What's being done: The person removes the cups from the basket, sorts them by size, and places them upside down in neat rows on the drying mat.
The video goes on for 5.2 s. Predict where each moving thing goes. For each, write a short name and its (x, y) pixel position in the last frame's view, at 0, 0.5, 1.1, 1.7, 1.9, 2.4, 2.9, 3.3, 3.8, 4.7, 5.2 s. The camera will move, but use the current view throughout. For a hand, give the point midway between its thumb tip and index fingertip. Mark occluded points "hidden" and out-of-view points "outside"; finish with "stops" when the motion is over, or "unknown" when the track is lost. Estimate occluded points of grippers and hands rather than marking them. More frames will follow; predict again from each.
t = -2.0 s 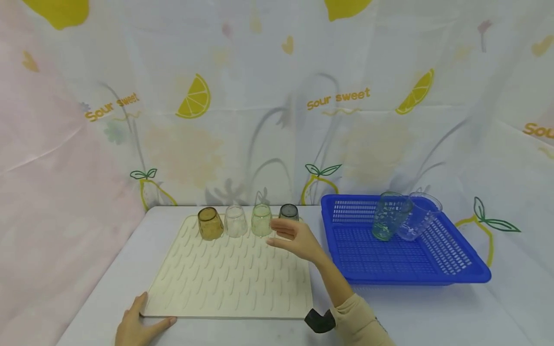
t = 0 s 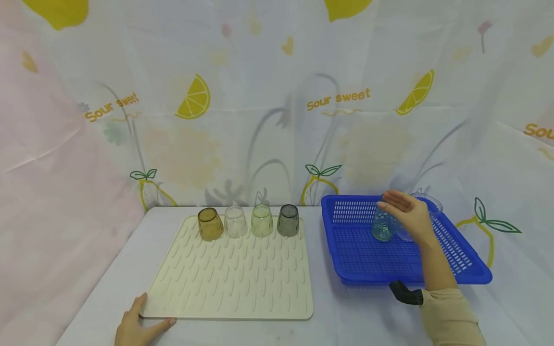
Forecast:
right hand: (381, 198) (389, 183) (390, 180) (387, 187) (387, 188) (387, 191) (382, 196) (381, 200) (377, 203) (385, 210) (390, 206)

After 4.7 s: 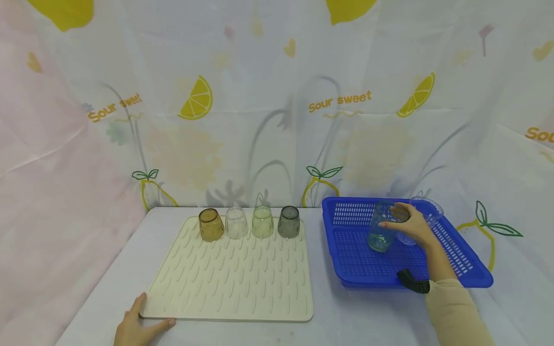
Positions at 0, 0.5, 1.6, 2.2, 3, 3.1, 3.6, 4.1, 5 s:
large green transparent mug: (386, 227) (386, 222) (375, 228) (340, 234) (307, 242) (306, 242) (296, 243) (297, 237) (296, 232)
left hand: (152, 308) (184, 276) (248, 241) (280, 234) (301, 235) (300, 234) (293, 232) (294, 224) (271, 222)
right hand: (386, 212) (391, 208) (374, 214) (339, 222) (299, 231) (297, 230) (297, 237) (287, 259) (309, 248)

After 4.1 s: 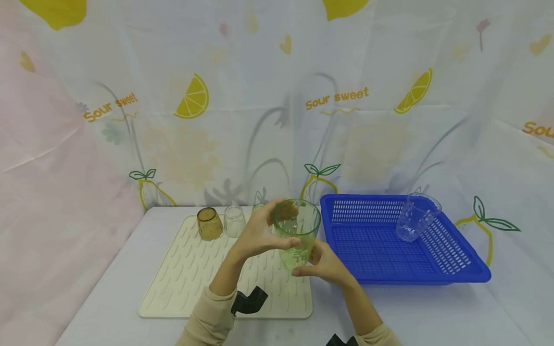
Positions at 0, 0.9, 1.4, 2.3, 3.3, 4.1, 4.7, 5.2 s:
large green transparent mug: (295, 235) (294, 230) (306, 232) (302, 234) (288, 235) (267, 242) (254, 247) (237, 252)
left hand: (292, 223) (269, 221) (272, 235) (293, 256) (228, 279) (143, 323) (147, 312) (149, 312)
right hand: (285, 257) (308, 246) (328, 225) (304, 214) (279, 218) (257, 227) (242, 231) (223, 235)

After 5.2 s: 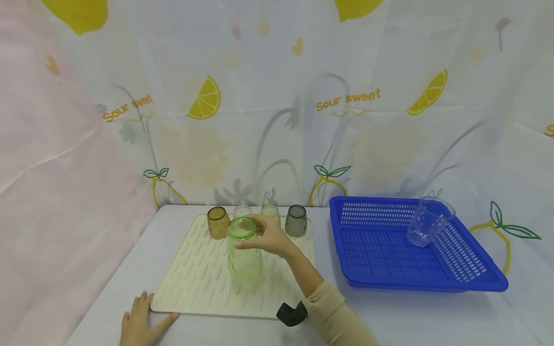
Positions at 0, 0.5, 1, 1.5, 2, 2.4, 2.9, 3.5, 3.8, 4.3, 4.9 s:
large green transparent mug: (245, 251) (222, 249) (201, 246) (196, 246) stops
right hand: (232, 234) (208, 232) (186, 231) (182, 232) (190, 236) (200, 235) (215, 230) (243, 225) (262, 228) (299, 222) (333, 213)

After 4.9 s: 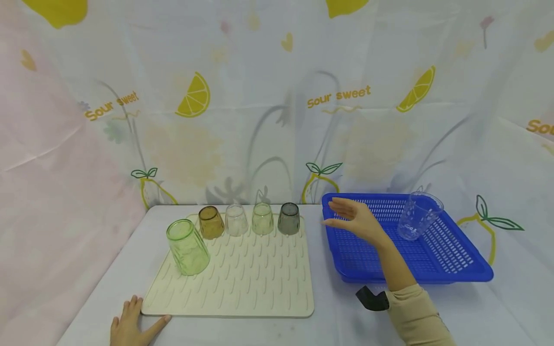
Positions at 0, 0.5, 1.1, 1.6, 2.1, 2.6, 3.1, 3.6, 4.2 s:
large clear mug: (418, 216) (418, 216) (418, 216) (418, 216) (416, 217) (414, 217) (413, 216) (404, 210) (390, 206)
left hand: (148, 310) (148, 310) (148, 310) (148, 311) (148, 311) (148, 311) (148, 310) (148, 307) (168, 289)
right hand: (326, 211) (351, 205) (384, 199) (407, 192) (420, 192) (420, 201) (418, 202) (408, 196) (395, 192)

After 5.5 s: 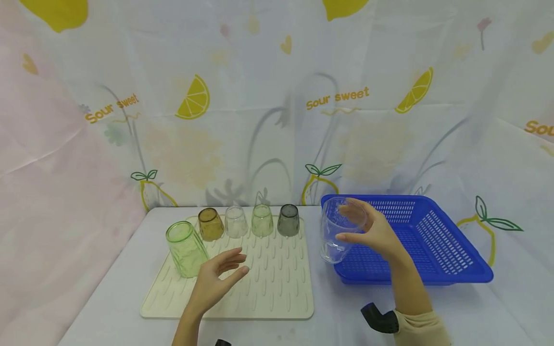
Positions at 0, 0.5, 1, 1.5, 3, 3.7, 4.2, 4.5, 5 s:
large clear mug: (340, 231) (320, 241) (302, 253) (295, 259) (286, 247) (296, 246) (298, 245) (297, 247) (296, 252)
left hand: (240, 259) (261, 251) (281, 250) (285, 246) (275, 231) (260, 247) (274, 260) (280, 267) (284, 272)
right hand: (338, 218) (315, 231) (297, 243) (290, 248) (288, 272) (320, 239) (318, 224) (308, 222) (295, 225)

